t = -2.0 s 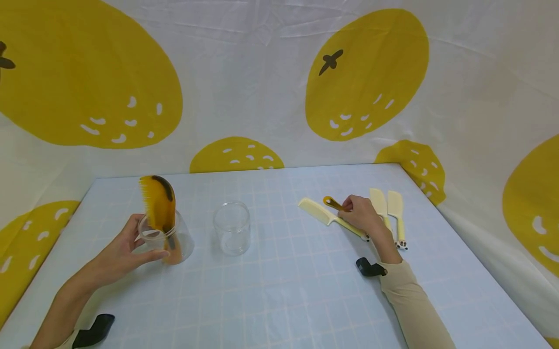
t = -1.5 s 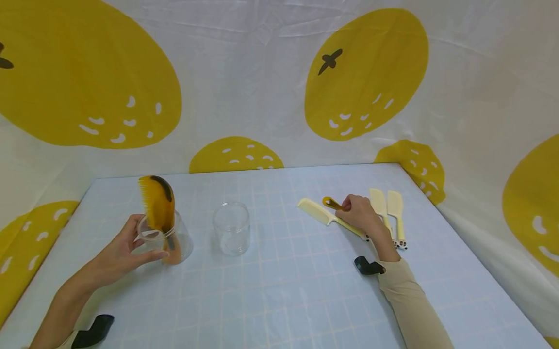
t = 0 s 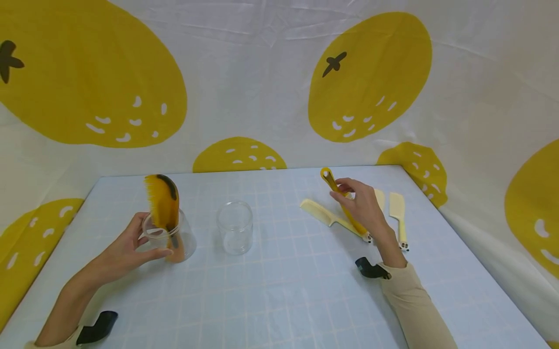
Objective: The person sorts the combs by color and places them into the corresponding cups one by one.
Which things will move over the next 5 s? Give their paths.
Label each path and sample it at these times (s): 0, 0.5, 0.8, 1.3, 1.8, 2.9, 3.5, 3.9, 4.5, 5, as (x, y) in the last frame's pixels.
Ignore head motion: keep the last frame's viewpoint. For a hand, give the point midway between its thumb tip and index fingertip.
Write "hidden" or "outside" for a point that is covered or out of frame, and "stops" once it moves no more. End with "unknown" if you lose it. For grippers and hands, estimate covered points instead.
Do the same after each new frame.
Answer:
amber yellow comb: (345, 205) (331, 221) (328, 228) (322, 235) (320, 239) (297, 252) (302, 253) (303, 253) stops
right hand: (333, 189) (320, 206) (316, 213) (312, 221) (313, 228) (295, 252) (299, 259) (303, 259) stops

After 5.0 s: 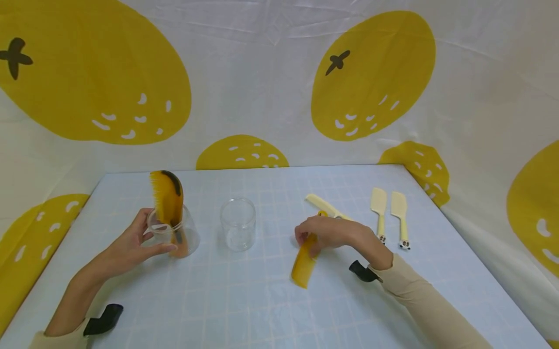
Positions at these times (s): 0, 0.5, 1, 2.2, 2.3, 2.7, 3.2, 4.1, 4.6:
amber yellow comb: (308, 251) (305, 257) (289, 247) (249, 228) (245, 225) (233, 214) (219, 200) (187, 180) (168, 194)
right hand: (307, 254) (303, 257) (292, 250) (256, 228) (252, 225) (240, 213) (225, 201) (197, 182) (175, 195)

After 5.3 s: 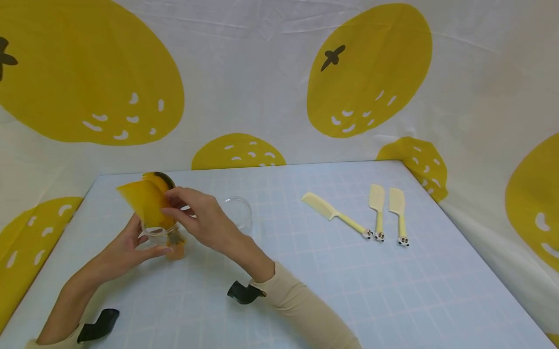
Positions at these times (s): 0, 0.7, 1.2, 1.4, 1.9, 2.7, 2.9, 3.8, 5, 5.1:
left hand: (159, 224) (159, 233) (160, 233) (159, 233) (156, 228) (127, 243) (123, 248) (168, 265) (220, 229) (221, 227)
right hand: (158, 211) (165, 209) (168, 211) (173, 210) (195, 203) (234, 197) (247, 197) (283, 200) (322, 193) (324, 192)

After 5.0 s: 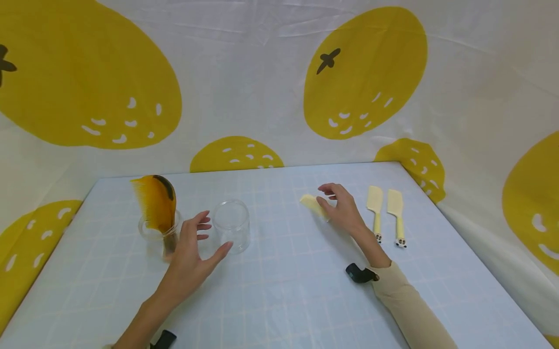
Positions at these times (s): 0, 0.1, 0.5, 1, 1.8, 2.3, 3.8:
cream comb with panda handle: (328, 213) (328, 213) (328, 213) (330, 214) (331, 215) (329, 214) (311, 194)
left hand: (216, 231) (218, 229) (225, 223) stops
right hand: (319, 195) (321, 194) (325, 196) (322, 205) (320, 209) (317, 205) (314, 184)

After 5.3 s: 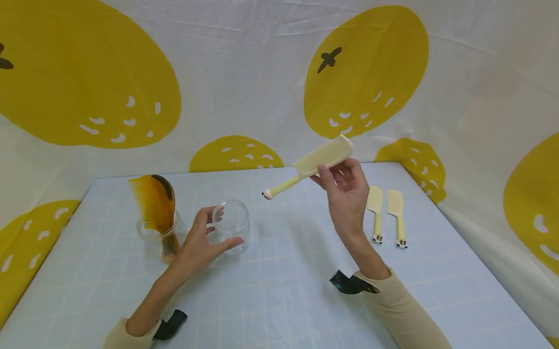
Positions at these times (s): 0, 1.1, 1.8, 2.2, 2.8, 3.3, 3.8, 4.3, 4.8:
cream comb with panda handle: (306, 174) (260, 179) (242, 199) (241, 202) (240, 207) stops
right hand: (324, 165) (272, 167) (247, 185) (243, 190) (241, 195) (246, 189) (274, 179) (300, 176) (324, 174)

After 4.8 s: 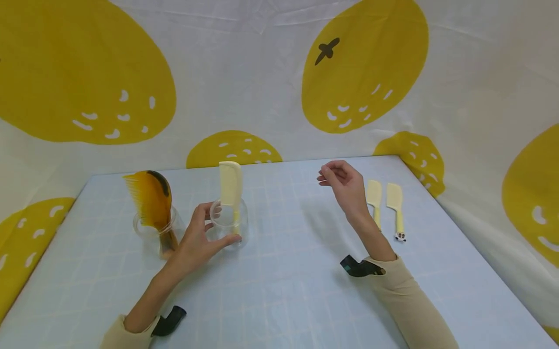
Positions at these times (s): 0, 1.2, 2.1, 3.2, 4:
cream comb with panda handle: (376, 207) (376, 207) (376, 207) (373, 203) (361, 193)
right hand: (323, 168) (362, 169) (378, 184) (375, 186) (366, 172)

